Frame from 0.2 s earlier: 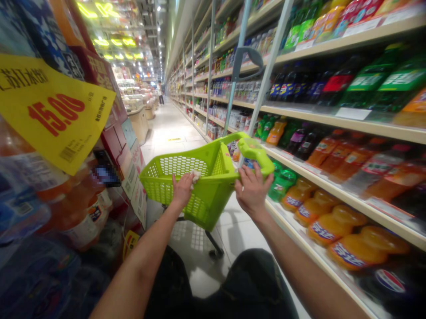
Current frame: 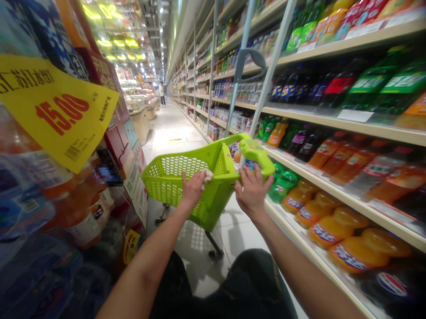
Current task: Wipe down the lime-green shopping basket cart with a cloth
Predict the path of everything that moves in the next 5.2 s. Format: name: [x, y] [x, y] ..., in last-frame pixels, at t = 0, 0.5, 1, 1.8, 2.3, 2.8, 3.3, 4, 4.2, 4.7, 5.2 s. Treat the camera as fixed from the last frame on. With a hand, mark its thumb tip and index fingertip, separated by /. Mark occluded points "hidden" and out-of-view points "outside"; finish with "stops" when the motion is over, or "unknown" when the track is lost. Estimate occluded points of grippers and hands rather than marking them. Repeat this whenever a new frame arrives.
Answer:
small white cloth: [207, 175] [187, 177] [218, 193] [209, 194] [217, 217] [238, 179] [253, 173] [235, 179] [221, 200] [252, 172] [262, 168]
left hand: [197, 185]/[205, 175] [180, 187]/[187, 175] [218, 212]/[214, 184] [217, 207]/[214, 199] [220, 202]/[235, 211] [217, 215]/[211, 199] [215, 222]/[212, 203] [216, 223]/[213, 202] [216, 224]/[214, 203] [222, 219]/[219, 197] [215, 214]/[212, 193]
right hand: [238, 182]/[237, 169] [236, 184]/[238, 171] [216, 198]/[215, 190] [216, 207]/[213, 193] [213, 229]/[216, 204] [241, 197]/[231, 185] [248, 195]/[241, 180] [236, 199]/[228, 185] [230, 213]/[218, 200] [251, 192]/[245, 175] [257, 186]/[255, 168]

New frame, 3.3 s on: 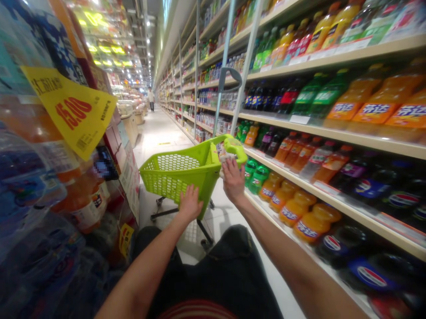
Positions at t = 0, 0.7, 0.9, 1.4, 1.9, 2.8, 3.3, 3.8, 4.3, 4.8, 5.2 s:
small white cloth: [228, 160] [215, 167] [206, 185] [227, 160] [233, 156] [204, 182] [204, 183] [212, 170] [223, 168] [205, 169] [196, 186]
left hand: [201, 202]/[198, 189] [202, 203]/[199, 187] [202, 204]/[200, 188] [207, 198]/[204, 182] [201, 195]/[198, 179] [196, 198]/[193, 183] [198, 199]/[195, 184] [199, 199]/[196, 184] [196, 195]/[193, 180] [190, 196]/[187, 182] unknown
right hand: [225, 178]/[219, 167] [216, 182]/[210, 172] [213, 195]/[203, 186] [227, 176]/[222, 163] [230, 170]/[229, 157] [211, 193]/[202, 185] [211, 194]/[202, 187] [214, 184]/[208, 174] [221, 182]/[217, 169] [205, 183]/[199, 172] [200, 197]/[193, 190]

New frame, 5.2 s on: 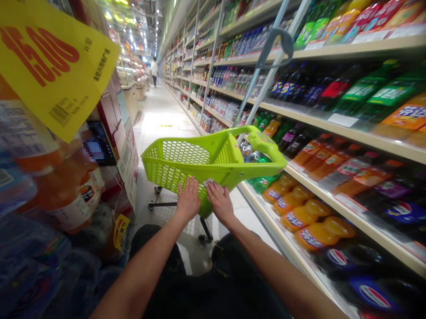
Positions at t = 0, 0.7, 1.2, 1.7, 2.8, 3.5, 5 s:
small white cloth: [209, 184] [195, 187] [186, 176] [176, 168] [146, 161] [155, 165] [188, 179]
right hand: [213, 197]/[205, 188] [199, 199]/[191, 191] [190, 190]/[182, 182] [178, 182]/[172, 173] [148, 173]/[143, 167] [159, 177]/[153, 170] [194, 191]/[186, 184]

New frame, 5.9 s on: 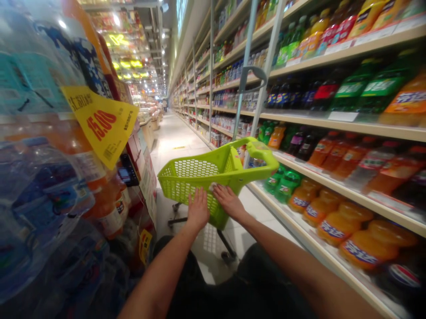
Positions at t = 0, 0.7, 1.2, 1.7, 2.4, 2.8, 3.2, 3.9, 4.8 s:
lime-green shopping basket cart: [210, 177] [212, 177] [212, 178] [212, 179] [217, 183] [224, 190] [222, 190] hidden [211, 191]
small white cloth: [213, 187] [224, 194] [226, 178] [259, 159] [257, 174] [277, 172] [293, 168] [271, 173] [267, 171]
left hand: [207, 208]/[205, 191] [221, 206]/[219, 190] [222, 205]/[220, 187] [224, 204]/[222, 186] [221, 196]/[217, 178] [234, 201]/[234, 181] [224, 209]/[225, 186] unknown
right hand: [221, 199]/[212, 192] [232, 206]/[222, 199] [232, 191]/[223, 182] [258, 169]/[253, 157] [258, 180]/[253, 172] [281, 179]/[274, 170] [292, 177]/[287, 166] [274, 178]/[268, 166] [267, 170]/[264, 164]

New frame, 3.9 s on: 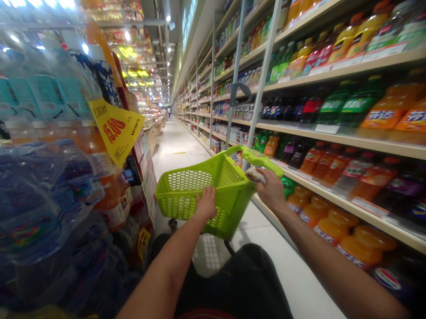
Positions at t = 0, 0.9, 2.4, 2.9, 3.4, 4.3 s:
small white cloth: [256, 175] [254, 174] [222, 180] [224, 181] [212, 186] [183, 192]
right hand: [259, 180]/[254, 169] [254, 173]/[252, 168] [222, 185]/[221, 178] [225, 179]/[227, 166] [221, 185]/[222, 175] [206, 201]/[204, 191]

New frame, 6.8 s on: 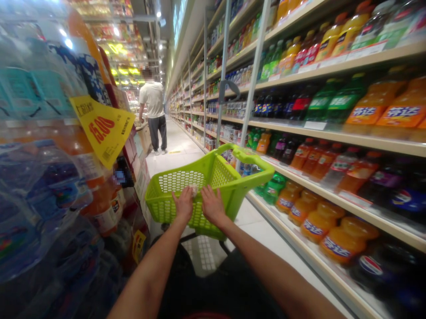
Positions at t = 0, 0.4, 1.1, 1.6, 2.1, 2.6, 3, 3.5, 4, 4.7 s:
lime-green shopping basket cart: [201, 189] [203, 188] [204, 187] [204, 187] [203, 189] [203, 189] [204, 187] [204, 185] [204, 181] [204, 177]
small white cloth: [193, 190] [200, 188] hidden hidden [216, 182] [250, 168] [244, 171] [250, 168] [238, 171] [240, 167]
left hand: [189, 196]/[194, 188] [194, 198]/[197, 187] [190, 208]/[188, 191] [188, 207]/[188, 190] [196, 206]/[197, 188] [202, 204]/[201, 188] [215, 205]/[214, 186] [212, 203]/[210, 185] [214, 201]/[213, 184] [203, 199]/[202, 182]
right hand: [204, 202]/[200, 189] [202, 199]/[199, 187] [196, 195]/[191, 191] [208, 193]/[201, 186] [220, 191]/[211, 185] [250, 181]/[241, 173] [248, 181]/[239, 175] [256, 176]/[248, 170] [246, 181]/[237, 176] [243, 178]/[235, 171]

